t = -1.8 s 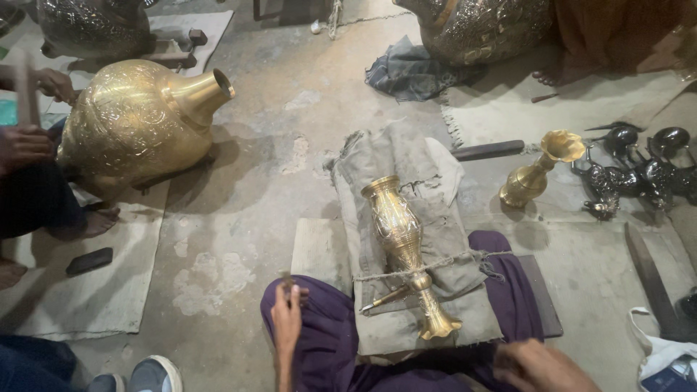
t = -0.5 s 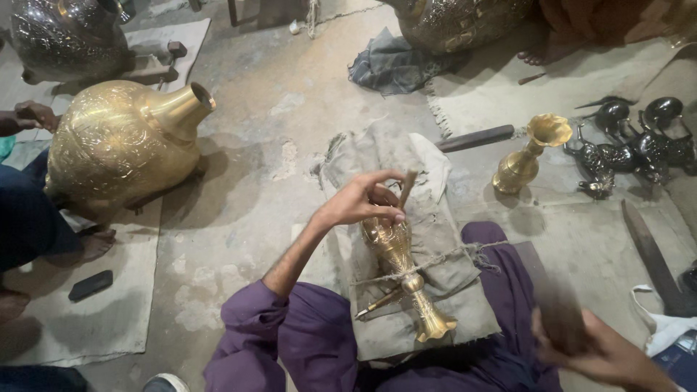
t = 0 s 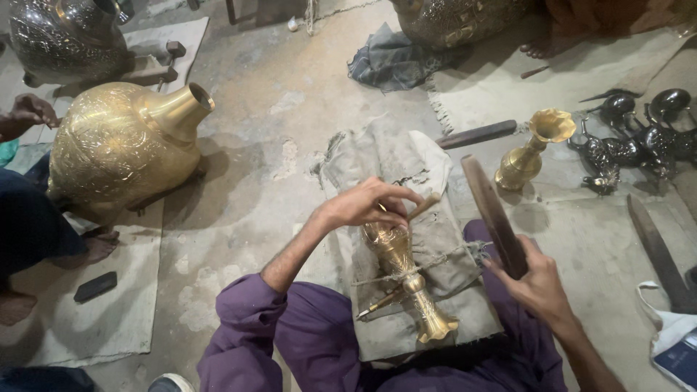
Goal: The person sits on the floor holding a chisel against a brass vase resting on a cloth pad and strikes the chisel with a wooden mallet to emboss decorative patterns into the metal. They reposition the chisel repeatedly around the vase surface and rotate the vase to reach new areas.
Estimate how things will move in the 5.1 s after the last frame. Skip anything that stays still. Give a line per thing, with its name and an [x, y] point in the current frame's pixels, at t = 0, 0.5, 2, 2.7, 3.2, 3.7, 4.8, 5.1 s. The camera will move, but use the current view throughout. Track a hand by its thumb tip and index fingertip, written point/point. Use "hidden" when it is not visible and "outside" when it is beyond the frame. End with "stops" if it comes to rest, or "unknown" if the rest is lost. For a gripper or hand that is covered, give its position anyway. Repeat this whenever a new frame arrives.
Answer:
small metal chisel: [420, 209] [423, 211] [420, 204] [418, 201] [416, 201] [417, 198] stops
flat wooden mallet stick: [495, 218] [477, 237] [511, 233] [494, 213] [497, 213] [519, 215] [495, 195] [498, 200]
left hand: [406, 227]/[424, 201] [404, 222]/[427, 201] [405, 223]/[419, 199] [406, 223]/[418, 196] [403, 223]/[416, 195] [405, 221]/[417, 192] [402, 217]/[412, 188] [403, 218]/[412, 189]
right hand: [487, 264]/[500, 242] [491, 264]/[493, 233] [506, 253]/[513, 224] [513, 245]/[520, 212] [514, 242]/[522, 212] [516, 234]/[518, 195] [514, 228]/[515, 185] [521, 224]/[515, 182]

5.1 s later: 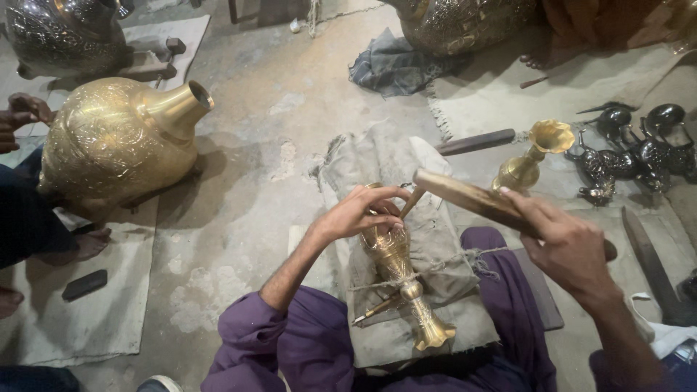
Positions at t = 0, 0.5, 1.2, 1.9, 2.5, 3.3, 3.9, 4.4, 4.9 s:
flat wooden mallet stick: [495, 208] [495, 207] [503, 192] [521, 195] [500, 200] [521, 189] [500, 200] [508, 188] [504, 190]
right hand: [518, 232]/[513, 191] [515, 229]/[509, 192] [525, 227]/[520, 179] [512, 226]/[507, 183] [522, 232]/[514, 184] [508, 214]/[511, 174] [526, 230]/[511, 183] [519, 211]/[514, 171] [514, 214]/[508, 174]

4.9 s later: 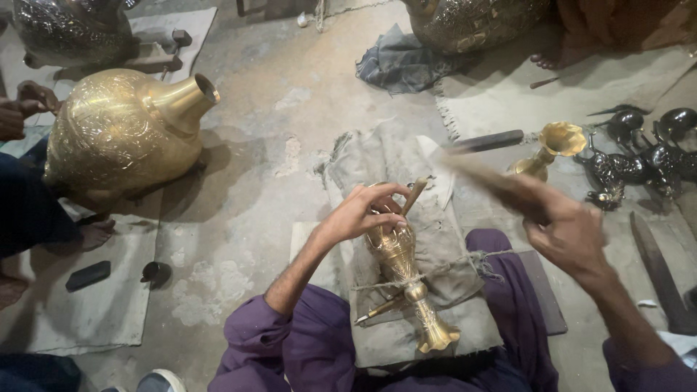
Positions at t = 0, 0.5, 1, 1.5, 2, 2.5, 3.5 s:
flat wooden mallet stick: [511, 192] [499, 188] [528, 168] [531, 177] [507, 177] [492, 193] [514, 168]
right hand: [520, 216]/[515, 176] [517, 225]/[518, 178] [515, 211]/[521, 163] [512, 214]/[516, 180] [520, 214]/[525, 166] [516, 213]/[509, 175] [509, 207]/[519, 159]

